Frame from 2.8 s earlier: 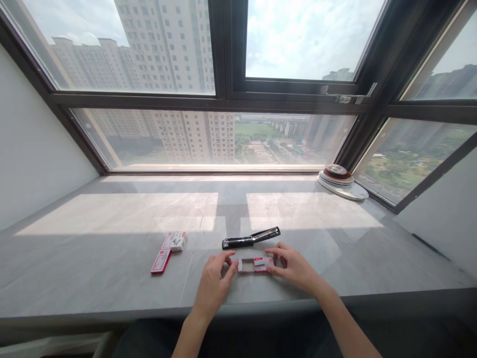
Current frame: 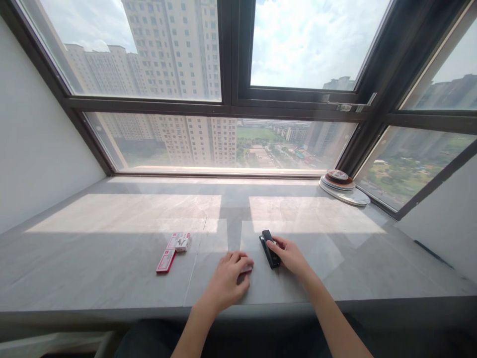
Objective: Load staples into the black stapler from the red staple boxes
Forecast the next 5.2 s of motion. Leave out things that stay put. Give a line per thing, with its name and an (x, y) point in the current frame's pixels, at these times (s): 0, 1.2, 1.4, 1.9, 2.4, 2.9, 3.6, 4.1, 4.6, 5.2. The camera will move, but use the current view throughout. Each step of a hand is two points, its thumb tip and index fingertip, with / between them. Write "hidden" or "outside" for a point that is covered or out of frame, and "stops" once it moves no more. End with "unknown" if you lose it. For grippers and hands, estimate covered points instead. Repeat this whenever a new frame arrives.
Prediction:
black stapler: (270, 249) (254, 258) (254, 258) (255, 260) (255, 260) (255, 260) (256, 260) (255, 259) stops
red staple box with white label: (165, 262) (165, 262) (189, 270) (239, 264) (249, 270) (249, 270) (249, 270) (249, 270) (249, 270) (247, 273)
red staple box with white label: (174, 242) (174, 242) (174, 242) (174, 242) (180, 258) (187, 275) (246, 264) stops
small white printed box: (183, 242) (183, 242) (183, 242) (183, 242) (183, 242) (183, 242) (183, 242) (226, 241) (242, 244) (242, 243)
left hand: (244, 278)/(258, 267) (166, 268)/(157, 254) (192, 283)/(189, 258) (239, 277)/(237, 256) (187, 234)/(193, 226) (190, 284)/(187, 259) (224, 252)/(221, 236) (228, 239)/(227, 238) (243, 242)/(244, 242) (240, 242)/(243, 238)
right hand: (269, 242)/(266, 241) (256, 254)/(255, 249) (257, 254)/(256, 248) (257, 256)/(256, 249) (258, 255)/(256, 249) (257, 255)/(256, 249) (262, 260)/(264, 248) (249, 279)/(251, 262) (249, 280)/(249, 257) (248, 279)/(249, 256)

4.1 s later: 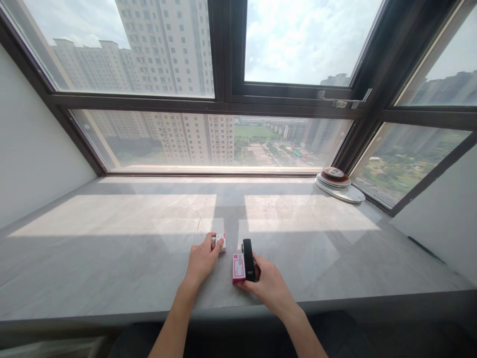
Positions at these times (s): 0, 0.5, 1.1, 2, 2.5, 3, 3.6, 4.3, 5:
black stapler: (248, 260) (248, 259) (247, 257) (251, 259) (322, 242) (328, 243) stops
red staple box with sliding tray: (238, 282) (238, 282) (236, 280) (241, 283) (319, 260) (321, 260) stops
red staple box with white label: (238, 278) (238, 278) (236, 277) (241, 280) (319, 257) (321, 256) stops
red staple box with white label: (238, 266) (238, 266) (237, 264) (242, 267) (318, 248) stops
small white printed box: (219, 242) (235, 245) (235, 244) (239, 246) (308, 232) stops
left hand: (221, 239)/(220, 238) (236, 243)/(238, 242) (233, 242)/(237, 239) (237, 247)/(239, 240) (311, 237)/(309, 234) (281, 246)/(275, 237) (233, 261)/(234, 242) (232, 262)/(232, 243) unknown
right hand: (242, 281)/(244, 263) (241, 282)/(242, 258) (241, 281)/(243, 257) (247, 284)/(246, 266) (320, 261)/(314, 248) (314, 257)/(317, 240) (258, 259)/(258, 241) unknown

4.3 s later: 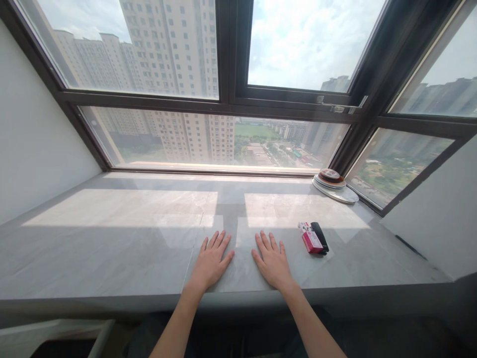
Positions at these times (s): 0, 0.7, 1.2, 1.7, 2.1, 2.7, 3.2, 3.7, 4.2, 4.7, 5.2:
black stapler: (320, 238) (320, 238) (320, 238) (320, 238) (320, 238) (320, 238) (320, 238) (320, 238) (298, 237) (243, 246) (275, 255)
red staple box with sliding tray: (315, 252) (315, 252) (315, 252) (315, 252) (315, 252) (315, 252) (315, 252) (303, 252) (292, 252) (253, 252) (216, 252)
red staple box with white label: (315, 249) (315, 249) (315, 249) (315, 249) (315, 249) (315, 249) (315, 249) (303, 249) (292, 249) hidden hidden
red staple box with white label: (312, 241) (312, 241) (312, 241) (312, 241) (312, 241) (312, 241) (312, 241) (312, 241) (291, 241) (226, 247) (204, 234)
small white printed box: (305, 228) (305, 228) (305, 228) (305, 228) (305, 228) (305, 228) (305, 228) (296, 228) (285, 229) (228, 234) (230, 230)

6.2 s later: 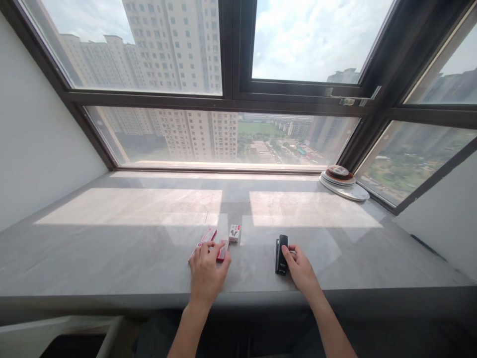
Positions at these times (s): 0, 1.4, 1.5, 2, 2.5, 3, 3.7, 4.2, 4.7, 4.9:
black stapler: (282, 255) (260, 243) (262, 243) (262, 242) (262, 242) (262, 242) (262, 242) (258, 241) (242, 242) (247, 240)
red staple box with sliding tray: (222, 252) (247, 261) (247, 261) (250, 261) (244, 261) (241, 262) (251, 259) (253, 260) (253, 260) (245, 258)
left hand: (224, 253)/(224, 244) (242, 268)/(243, 250) (241, 269)/(243, 252) (245, 268)/(243, 258) (240, 267)/(242, 255) (239, 266)/(240, 257) (241, 260)/(241, 264) (247, 254)/(245, 253) (256, 263)/(254, 257) (247, 262)/(245, 262)
right hand: (285, 247)/(285, 253) (281, 235)/(279, 231) (287, 237)/(285, 237) (259, 257)/(262, 266) (248, 251)/(247, 247) (242, 251)/(240, 252) (264, 257)/(266, 265) (271, 234)/(269, 228) (243, 246)/(243, 238) (247, 243)/(248, 237)

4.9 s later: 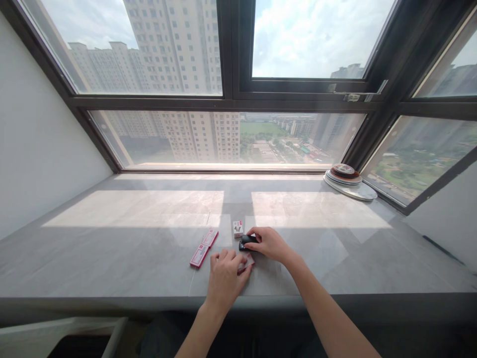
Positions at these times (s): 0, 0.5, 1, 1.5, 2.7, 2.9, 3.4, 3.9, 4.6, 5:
black stapler: (248, 243) (255, 242) (266, 249) (210, 245) (196, 238) stops
red staple box with sliding tray: (247, 262) (207, 254) hidden hidden (183, 249) stops
red staple box with white label: (210, 238) (212, 239) (231, 227) (194, 234) (181, 232) stops
small white printed box: (238, 229) (238, 229) (241, 227) (201, 237) (188, 231) stops
left hand: (248, 265)/(246, 266) (216, 254)/(215, 251) (247, 240)/(247, 227) (203, 247)/(207, 234) (245, 251)/(243, 234) stops
right hand: (248, 246)/(250, 239) (257, 244)/(257, 239) (264, 241)/(265, 251) (210, 242)/(207, 241) (266, 250)/(267, 235) unknown

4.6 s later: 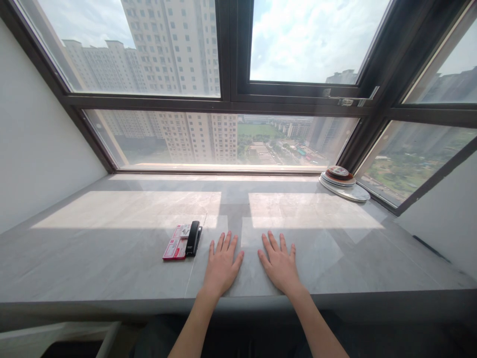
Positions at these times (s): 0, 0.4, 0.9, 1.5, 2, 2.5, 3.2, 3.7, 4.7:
black stapler: (194, 239) (194, 239) (194, 239) (194, 239) (194, 239) (212, 234) (248, 236) stops
red staple box with sliding tray: (180, 250) (180, 250) (180, 250) (180, 250) (180, 250) (180, 250) (180, 250) (188, 255) (244, 260)

